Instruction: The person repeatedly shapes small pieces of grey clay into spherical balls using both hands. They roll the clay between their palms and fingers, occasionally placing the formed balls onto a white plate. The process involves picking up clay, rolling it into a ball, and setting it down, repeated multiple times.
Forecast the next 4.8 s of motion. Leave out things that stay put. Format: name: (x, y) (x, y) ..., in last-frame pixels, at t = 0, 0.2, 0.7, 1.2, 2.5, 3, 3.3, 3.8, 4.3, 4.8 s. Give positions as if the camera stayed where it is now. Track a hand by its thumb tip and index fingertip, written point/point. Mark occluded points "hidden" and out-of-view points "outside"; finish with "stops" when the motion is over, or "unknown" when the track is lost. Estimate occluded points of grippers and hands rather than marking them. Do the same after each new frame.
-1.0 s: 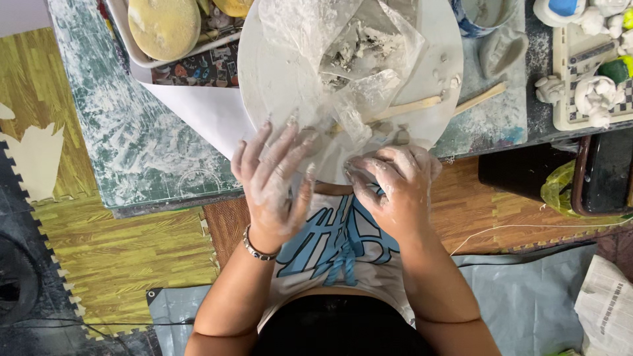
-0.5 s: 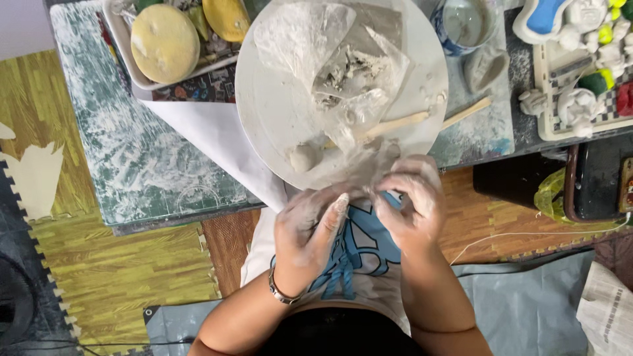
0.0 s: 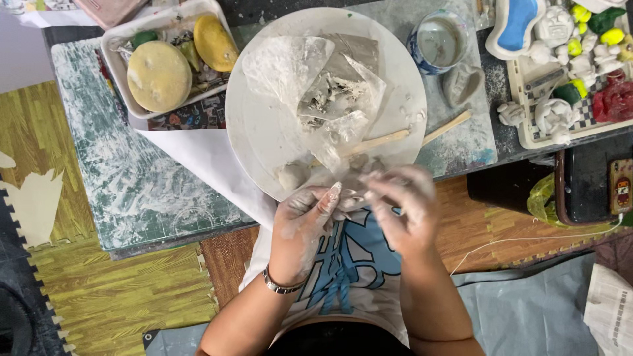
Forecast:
small piece of grey clay: (350, 194) (352, 188) (356, 173) hidden hidden (353, 186) (352, 205) (349, 205) hidden hidden
left hand: (335, 196)/(344, 201) (338, 205)/(340, 205) (344, 192)/(342, 177) (350, 185)/(346, 169) (343, 203)/(333, 193) (341, 206)/(334, 189) (344, 206)/(351, 207) (340, 208)/(346, 206) (345, 219)/(351, 213) (346, 221)/(349, 213)
right hand: (366, 192)/(368, 179) (359, 175)/(367, 162) (371, 167)/(374, 161) (369, 179)/(380, 157) (370, 179)/(371, 163) (362, 188)/(369, 176) (349, 209)/(360, 196) (352, 219)/(353, 196) (343, 232)/(338, 204) (345, 227)/(345, 211)

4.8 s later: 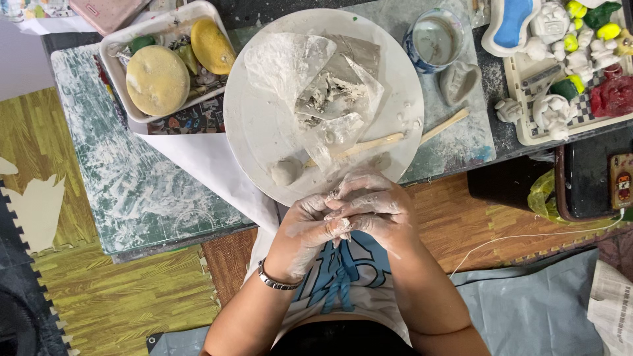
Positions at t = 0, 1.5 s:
left hand: (343, 221)/(347, 213) (338, 205)/(353, 205)
right hand: (343, 228)/(343, 211) (393, 189)/(400, 184)

